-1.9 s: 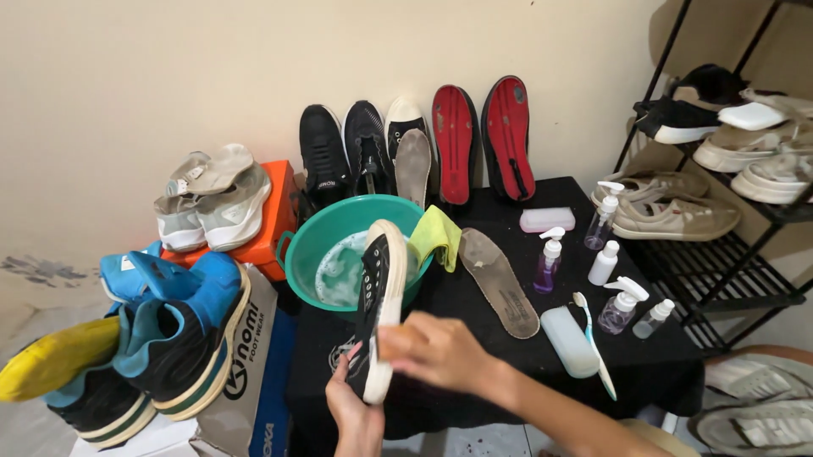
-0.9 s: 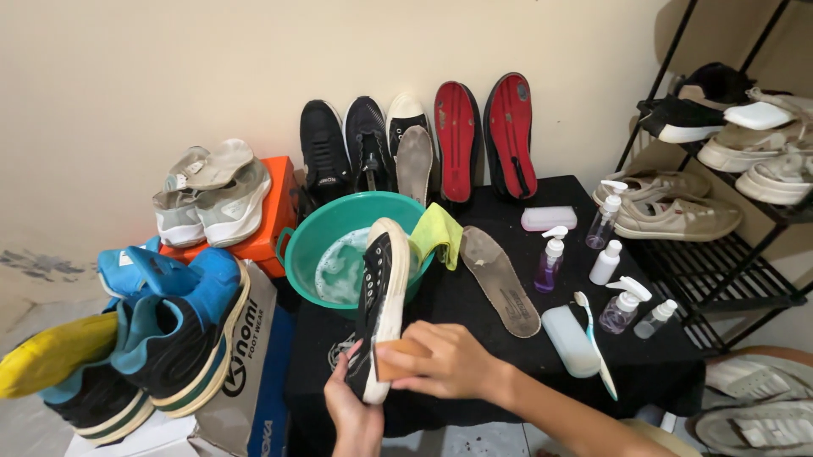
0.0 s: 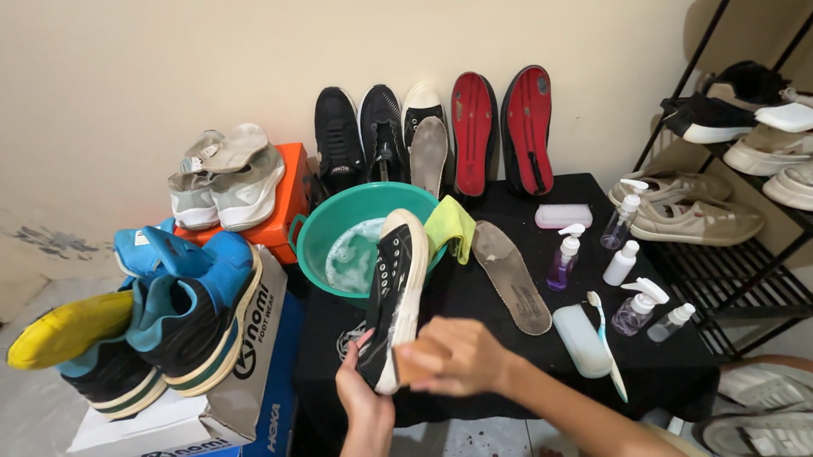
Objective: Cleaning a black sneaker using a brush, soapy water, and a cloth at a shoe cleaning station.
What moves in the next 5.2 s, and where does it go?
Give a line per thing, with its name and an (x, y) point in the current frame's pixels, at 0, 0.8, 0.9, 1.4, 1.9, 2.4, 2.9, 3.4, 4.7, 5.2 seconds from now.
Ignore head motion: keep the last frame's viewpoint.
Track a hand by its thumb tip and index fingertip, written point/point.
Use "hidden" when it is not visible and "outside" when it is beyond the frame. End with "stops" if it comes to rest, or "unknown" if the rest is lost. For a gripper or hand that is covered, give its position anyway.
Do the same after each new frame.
wooden shoe brush: (417, 362) (424, 322) (420, 350) (418, 341) (419, 326) (424, 313) (425, 307) (434, 294) (423, 303) (414, 317)
right hand: (411, 374)/(404, 347) (415, 344)/(409, 306) (413, 367)/(405, 332) (415, 354)/(406, 320) (414, 345)/(405, 313) (415, 334)/(410, 298) (415, 329)/(412, 291) (423, 316)/(422, 278) (414, 325)/(417, 286) (409, 336)/(410, 294)

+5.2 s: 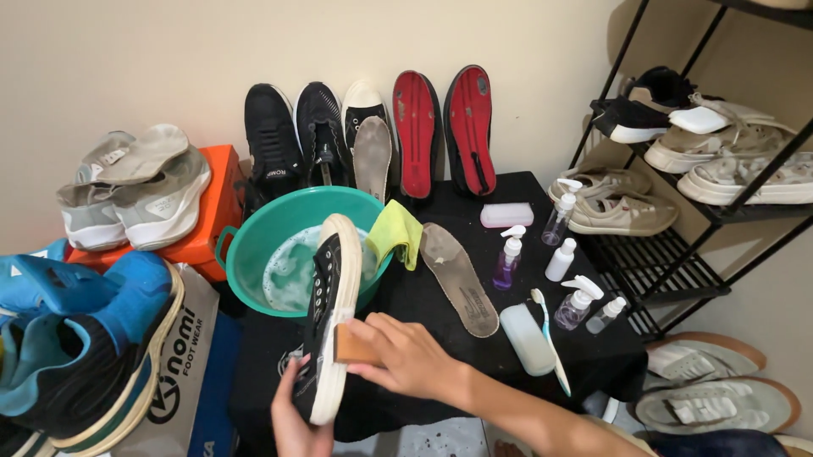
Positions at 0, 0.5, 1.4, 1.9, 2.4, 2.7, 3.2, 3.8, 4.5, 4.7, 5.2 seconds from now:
wooden shoe brush: (357, 344) (359, 341) (358, 355) (346, 377) (347, 355) (355, 373) (344, 383) (355, 321) (345, 366) (361, 308) (360, 327)
left hand: (290, 366)/(311, 355) (300, 369)/(310, 350) (300, 370)/(309, 350) (304, 375)/(309, 351) stops
right hand: (352, 366)/(351, 320) (355, 363)/(355, 316) (356, 375)/(351, 328) (347, 388)/(337, 344) (344, 375)/(338, 332) (349, 385)/(341, 344) (343, 390)/(335, 354) (347, 347)/(343, 306) (344, 380)/(337, 340) (352, 334)/(352, 293) (352, 351)/(353, 311)

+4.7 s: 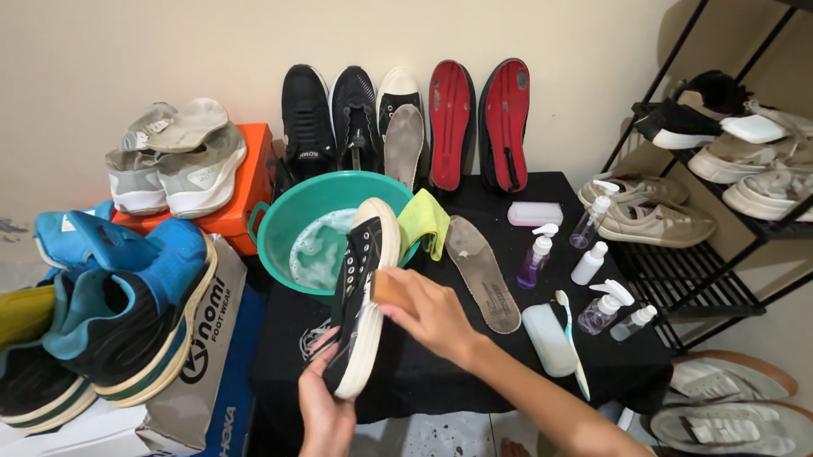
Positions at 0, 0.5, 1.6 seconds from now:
wooden shoe brush: (393, 291) (390, 310) (374, 345)
right hand: (382, 316)/(384, 275) (381, 333)/(384, 294) (368, 365)/(356, 342)

